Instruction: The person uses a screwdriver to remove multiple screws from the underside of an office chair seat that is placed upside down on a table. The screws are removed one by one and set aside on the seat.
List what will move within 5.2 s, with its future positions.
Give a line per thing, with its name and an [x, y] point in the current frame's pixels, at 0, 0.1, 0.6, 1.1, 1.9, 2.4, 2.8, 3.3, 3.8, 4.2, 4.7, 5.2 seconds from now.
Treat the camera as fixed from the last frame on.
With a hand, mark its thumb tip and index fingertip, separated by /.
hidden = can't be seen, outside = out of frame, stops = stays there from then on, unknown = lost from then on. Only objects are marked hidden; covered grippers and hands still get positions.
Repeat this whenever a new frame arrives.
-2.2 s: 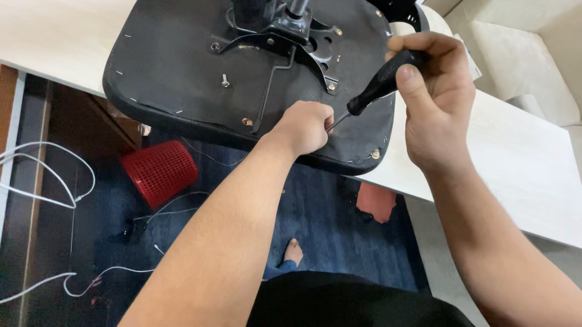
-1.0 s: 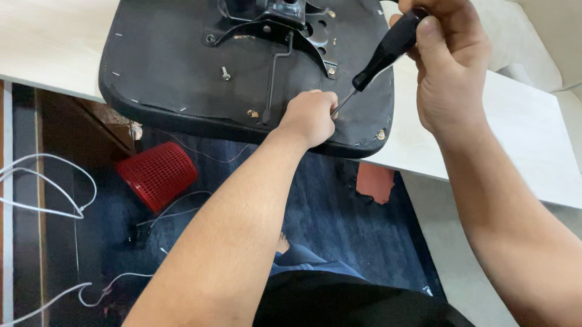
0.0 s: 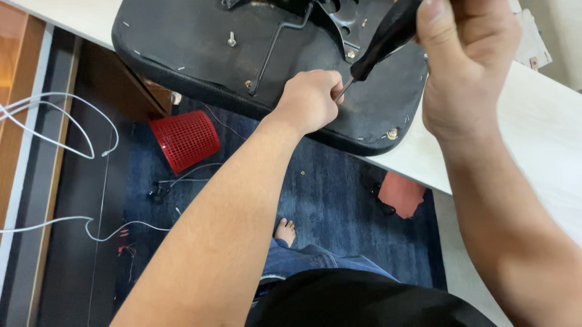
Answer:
black-handled screwdriver: [376, 53] [378, 50] [383, 45] [390, 41] [390, 40] [382, 32] [384, 31] [381, 24] [373, 19] stops
left hand: [327, 105]/[335, 100] [328, 108]/[335, 102] [335, 117]/[333, 104] [335, 116]/[334, 102] [336, 117]/[334, 103] [356, 104]/[351, 89] [392, 66]/[385, 43] [388, 60]/[370, 33] [378, 64]/[366, 26] [376, 54]/[368, 15] [382, 48]/[372, 23] [379, 46]/[375, 23]
right hand: [428, 7]/[425, 1] [420, 4]/outside outside outside outside outside outside outside outside outside outside outside

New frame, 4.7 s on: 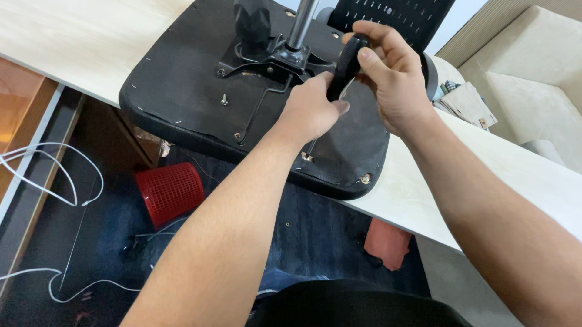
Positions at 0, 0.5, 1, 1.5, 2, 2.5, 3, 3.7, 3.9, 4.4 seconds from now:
left hand: [349, 107]/[340, 88] [346, 105]/[342, 88] [349, 98]/[338, 82] [347, 93]/[338, 78] [348, 103]/[332, 80] [348, 111]/[335, 82] [350, 119]/[332, 84] [349, 122]/[331, 96] [347, 109]/[340, 86] [347, 111]/[337, 89]
right hand: [363, 50]/[356, 30] [367, 48]/[356, 33] [364, 40]/[354, 24] [351, 41]/[341, 26] [348, 41]/[339, 25] [351, 46]/[344, 31] [360, 47]/[349, 31] [365, 45]/[352, 32] [369, 42]/[353, 29] [359, 44]/[349, 33]

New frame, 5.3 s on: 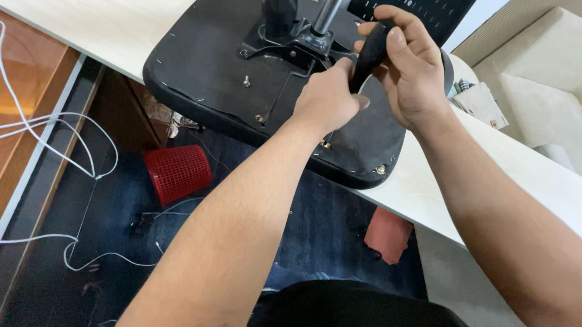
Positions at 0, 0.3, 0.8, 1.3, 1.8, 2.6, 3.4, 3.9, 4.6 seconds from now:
left hand: [367, 104]/[355, 76] [371, 106]/[352, 81] [370, 110]/[355, 79] [372, 104]/[359, 79] [372, 111]/[359, 88] [370, 111]/[354, 87] [367, 106]/[361, 92] [367, 108]/[358, 90] [365, 105]/[359, 85]
right hand: [396, 31]/[383, 13] [392, 34]/[383, 17] [394, 37]/[388, 17] [401, 38]/[393, 19] [391, 38]/[386, 20] [406, 30]/[385, 28] [392, 45]/[385, 21] [394, 45]/[384, 22] [402, 39]/[384, 18]

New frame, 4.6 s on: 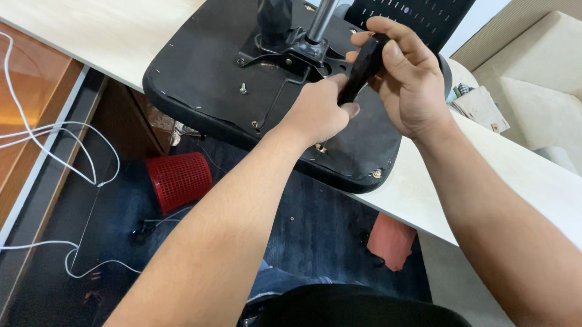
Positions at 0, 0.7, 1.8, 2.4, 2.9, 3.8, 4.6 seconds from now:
black-handled screwdriver: [356, 83] [362, 81] [355, 81] [356, 80] [357, 81] [360, 80] [365, 93]
left hand: [360, 109]/[353, 90] [368, 115]/[351, 90] [362, 111]/[358, 81] [365, 110]/[355, 102] [367, 110]/[358, 95] [365, 113]/[359, 93] [334, 134]/[336, 135]
right hand: [391, 44]/[374, 25] [400, 43]/[382, 29] [382, 44]/[374, 27] [374, 43]/[367, 29] [375, 40]/[372, 34] [388, 40]/[372, 33] [377, 67]/[379, 64]

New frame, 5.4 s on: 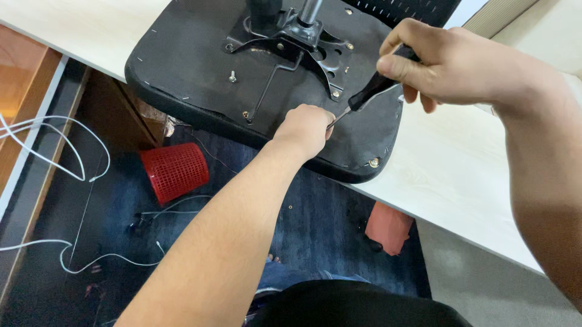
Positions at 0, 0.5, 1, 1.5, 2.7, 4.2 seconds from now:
black-handled screwdriver: [368, 94] [354, 82] [351, 75] [348, 78] [353, 85] [363, 93]
right hand: [385, 71]/[391, 60] [363, 60]/[360, 48] [364, 59]/[357, 47] [362, 69]/[362, 61] [359, 78]/[355, 62] [369, 72]/[380, 64]

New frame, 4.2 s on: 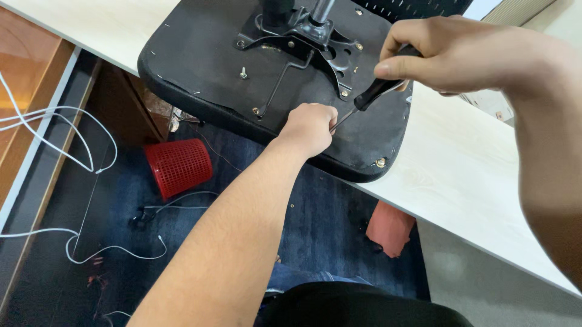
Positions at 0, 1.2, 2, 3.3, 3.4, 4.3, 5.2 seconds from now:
black-handled screwdriver: [375, 92] [360, 89] [371, 84] [367, 84] [365, 84] [373, 84] [384, 98]
left hand: [329, 128]/[328, 130] [333, 127]/[331, 128] [331, 130]/[333, 127] [337, 131]/[340, 128] [338, 131]/[339, 128] [375, 106]/[374, 83] [383, 116]/[377, 92]
right hand: [382, 71]/[393, 64] [385, 71]/[384, 43] [410, 52]/[408, 33] [411, 44]/[403, 40] [411, 50]/[402, 40] [412, 67]/[415, 48] [412, 79]/[419, 61]

